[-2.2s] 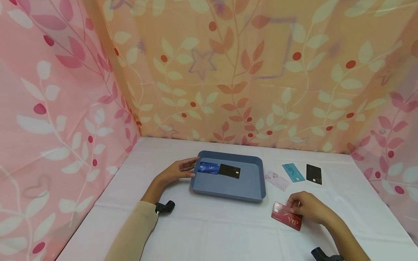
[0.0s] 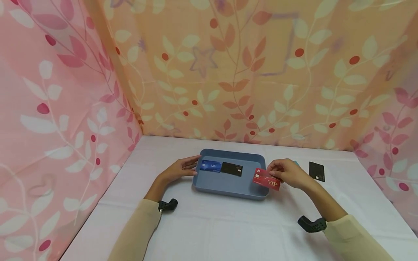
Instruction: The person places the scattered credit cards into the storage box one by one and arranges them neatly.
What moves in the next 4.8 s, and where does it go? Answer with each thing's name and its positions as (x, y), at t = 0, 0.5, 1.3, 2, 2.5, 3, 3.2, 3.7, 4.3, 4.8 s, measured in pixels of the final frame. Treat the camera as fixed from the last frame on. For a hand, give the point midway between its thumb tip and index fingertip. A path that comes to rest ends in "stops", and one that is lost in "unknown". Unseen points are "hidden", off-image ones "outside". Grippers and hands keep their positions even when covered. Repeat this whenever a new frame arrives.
red VIP card: (266, 180) (259, 175) (250, 171) (248, 170) (248, 169) (245, 168) (245, 169) stops
right hand: (268, 174) (260, 168) (251, 164) (248, 165) (248, 163) (245, 162) (244, 163) (245, 166) stops

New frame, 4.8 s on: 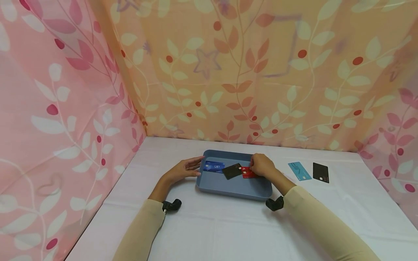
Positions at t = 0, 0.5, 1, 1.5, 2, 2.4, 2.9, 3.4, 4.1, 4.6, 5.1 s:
right hand: (251, 168) (243, 166) (233, 171) (232, 172) (232, 170) (233, 170) (234, 165) (246, 171) (250, 176) (251, 172) (250, 172)

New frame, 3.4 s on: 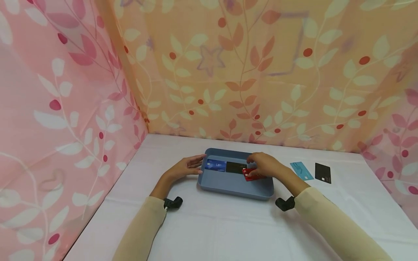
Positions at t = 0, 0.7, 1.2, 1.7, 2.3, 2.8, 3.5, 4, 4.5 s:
right hand: (248, 170) (252, 175) (252, 171) (252, 171) (251, 171) (253, 166) (273, 163) (286, 172) (288, 179)

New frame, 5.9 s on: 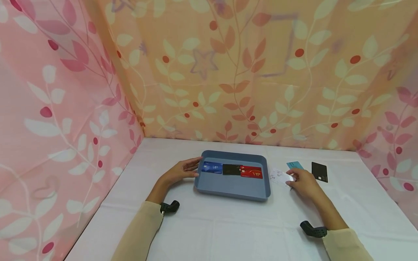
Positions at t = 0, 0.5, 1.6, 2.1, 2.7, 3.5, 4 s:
white floral card: (281, 178) (283, 179) (267, 176) (253, 177) (237, 181) (219, 181) (214, 180)
right hand: (287, 180) (292, 176) (275, 171) (261, 173) (243, 175) (225, 175) (219, 175)

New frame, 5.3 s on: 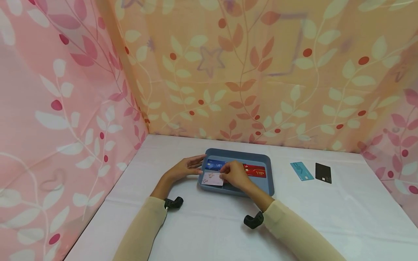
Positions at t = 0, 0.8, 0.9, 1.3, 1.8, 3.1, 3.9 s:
right hand: (219, 175) (219, 176) (219, 176) (220, 176) (229, 173) (277, 161) (299, 163)

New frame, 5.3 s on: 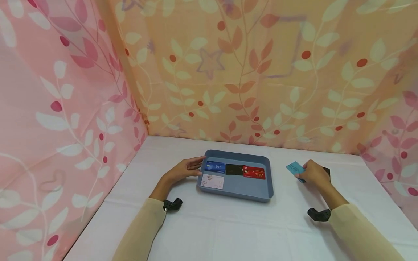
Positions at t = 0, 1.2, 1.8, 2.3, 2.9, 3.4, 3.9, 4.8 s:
light blue card: (297, 171) (297, 172) (295, 172) (291, 169) (283, 169) (274, 173) (261, 175) (245, 179)
right hand: (302, 174) (302, 170) (303, 170) (300, 167) (290, 166) (280, 168) (267, 171) (250, 174)

